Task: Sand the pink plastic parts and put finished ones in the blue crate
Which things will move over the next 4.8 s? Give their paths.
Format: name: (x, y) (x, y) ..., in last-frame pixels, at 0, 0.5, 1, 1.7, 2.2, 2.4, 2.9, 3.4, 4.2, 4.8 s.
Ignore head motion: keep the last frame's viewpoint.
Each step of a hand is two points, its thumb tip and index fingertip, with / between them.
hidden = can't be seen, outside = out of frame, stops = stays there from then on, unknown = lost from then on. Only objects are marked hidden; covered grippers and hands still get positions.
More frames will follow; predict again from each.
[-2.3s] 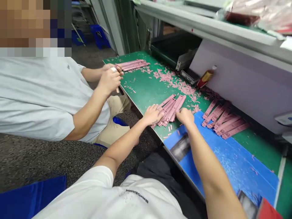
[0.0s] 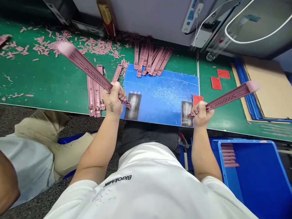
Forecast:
long pink plastic shell: (89, 70) (109, 92) (151, 97) (156, 98) (105, 85) (105, 88) (110, 85) (100, 85) (119, 117) (102, 77)
long pink plastic shell: (226, 99) (209, 107) (181, 101) (185, 99) (232, 106) (229, 117) (230, 108) (226, 108) (214, 123) (231, 110)
left hand: (116, 77)/(115, 93) (134, 97)/(131, 109) (148, 98)/(139, 109) (152, 101)/(141, 109) (130, 92)/(124, 106) (130, 91)/(123, 106) (133, 96)/(124, 111) (131, 97)/(124, 111) (129, 110)/(132, 100) (132, 82)/(123, 96)
right hand: (202, 99)/(201, 112) (203, 106)/(198, 117) (187, 105)/(190, 116) (182, 104)/(186, 115) (208, 103)/(202, 116) (204, 105)/(202, 117) (207, 106)/(202, 119) (204, 104)/(201, 118) (204, 124)/(201, 112) (206, 94)/(202, 108)

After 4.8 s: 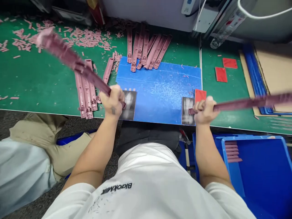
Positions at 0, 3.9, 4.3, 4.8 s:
long pink plastic shell: (82, 68) (111, 140) (164, 80) (161, 74)
long pink plastic shell: (244, 103) (202, 136) (183, 75) (172, 73)
long pink plastic shell: hidden (72, 78) (72, 78) (64, 68)
left hand: (122, 74)/(114, 91) (128, 102)/(127, 110) (163, 69)/(165, 65) (78, 77)/(80, 74)
right hand: (213, 85)/(207, 101) (196, 107)/(190, 110) (176, 66)/(176, 66) (105, 72)/(119, 78)

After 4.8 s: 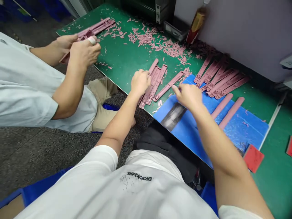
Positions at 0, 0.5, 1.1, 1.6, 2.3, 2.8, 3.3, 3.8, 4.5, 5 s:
long pink plastic shell: (150, 86) (147, 80) (163, 84) (210, 133) (188, 101) (175, 96) (170, 106) (171, 107) (172, 107) (182, 86)
long pink plastic shell: (157, 83) (190, 111) outside (255, 155) outside outside outside outside outside outside
long pink plastic shell: (150, 71) (139, 79) stops
left hand: (152, 79)/(153, 77) (150, 84)/(150, 81) (179, 99)/(168, 105) (203, 130)/(182, 128) (196, 118)/(176, 122) (194, 118)/(170, 119) (192, 121)/(169, 121) unknown

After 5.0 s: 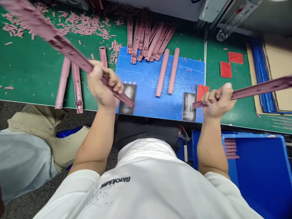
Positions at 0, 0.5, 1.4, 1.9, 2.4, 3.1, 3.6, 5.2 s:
long pink plastic shell: (73, 55) (79, 56) (117, 24) (121, 19) (110, 31) (92, 52) (97, 38) (164, 72)
long pink plastic shell: (246, 92) (240, 94) hidden hidden (231, 64) (231, 74) (240, 64) (177, 72)
left hand: (103, 60)/(106, 73) (118, 61)/(112, 83) (132, 49)/(128, 69) (133, 49)/(131, 66) unknown

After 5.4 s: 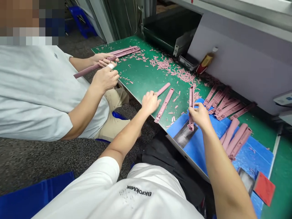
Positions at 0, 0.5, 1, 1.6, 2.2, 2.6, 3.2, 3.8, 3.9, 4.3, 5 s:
long pink plastic shell: (159, 92) (158, 87) (161, 90) (161, 115) (171, 106) (218, 133) (217, 126) (182, 111) (190, 111) (194, 115) (178, 140)
long pink plastic shell: (191, 106) (196, 106) (285, 164) (184, 107) outside outside outside outside outside outside outside
left hand: (160, 102)/(158, 99) (159, 89)/(159, 94) (177, 90)/(169, 104) (158, 118)/(152, 121) (189, 120)/(173, 127) (214, 139)/(199, 142) (215, 141)/(194, 144) (201, 123)/(184, 128) (203, 125)/(184, 129) (205, 132)/(186, 135) (186, 141)/(184, 127)
right hand: (189, 109)/(190, 107) (193, 116)/(195, 113) (247, 145)/(245, 160) (184, 108)/(185, 105) (291, 179)/(277, 186) (278, 198)/(266, 211) (268, 190)/(252, 201) outside outside outside outside/(257, 210)

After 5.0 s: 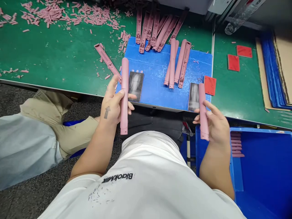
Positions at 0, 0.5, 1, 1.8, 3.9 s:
long pink plastic shell: (124, 96) (110, 74) (97, 22) (108, 29) hidden
long pink plastic shell: (203, 112) (262, 91) (259, 63) (255, 65) (226, 55)
left hand: (125, 91)/(122, 79) (130, 72)/(127, 77) (117, 29)/(118, 60) (128, 43)/(123, 57) unknown
right hand: (207, 113)/(205, 102) (232, 86)/(228, 88) (246, 61)/(229, 83) (240, 56)/(228, 80) (217, 61)/(212, 80)

